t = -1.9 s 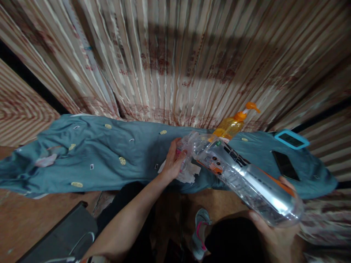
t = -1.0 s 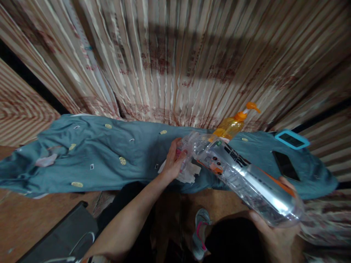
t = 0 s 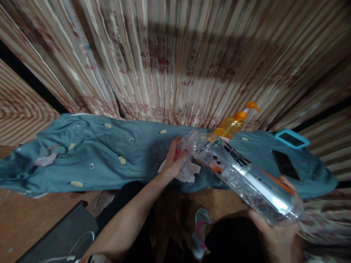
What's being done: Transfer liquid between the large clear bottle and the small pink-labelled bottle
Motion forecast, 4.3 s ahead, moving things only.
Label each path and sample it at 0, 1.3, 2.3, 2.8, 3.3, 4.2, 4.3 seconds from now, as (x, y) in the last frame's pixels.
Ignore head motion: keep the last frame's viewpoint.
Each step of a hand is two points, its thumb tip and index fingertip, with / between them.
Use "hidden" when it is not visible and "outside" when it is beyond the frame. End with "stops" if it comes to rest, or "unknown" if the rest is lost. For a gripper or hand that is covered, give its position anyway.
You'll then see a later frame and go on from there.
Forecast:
right hand: (244, 204)/(280, 178) (243, 203)/(280, 179) (242, 205)/(279, 179) (242, 204)/(286, 178) stops

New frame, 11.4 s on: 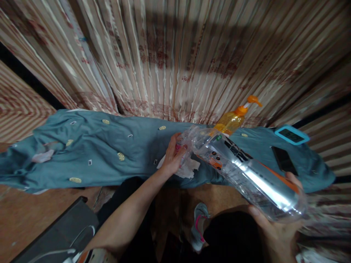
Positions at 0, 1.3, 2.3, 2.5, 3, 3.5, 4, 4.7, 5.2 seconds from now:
left hand: (186, 145)/(181, 136) (187, 144)/(182, 136) (186, 144)/(182, 136) (187, 144)/(182, 136) (187, 144)/(182, 136) (186, 144)/(182, 135) (186, 145)/(182, 135) (195, 155)/(182, 134) (194, 154)/(181, 134)

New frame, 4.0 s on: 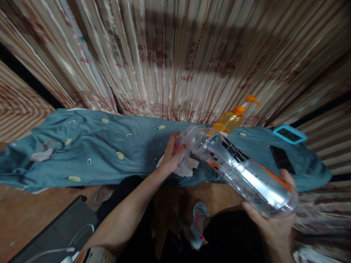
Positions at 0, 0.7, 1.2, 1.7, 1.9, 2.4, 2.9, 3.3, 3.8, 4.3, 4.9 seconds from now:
left hand: (185, 144)/(181, 134) (193, 154)/(181, 133) stops

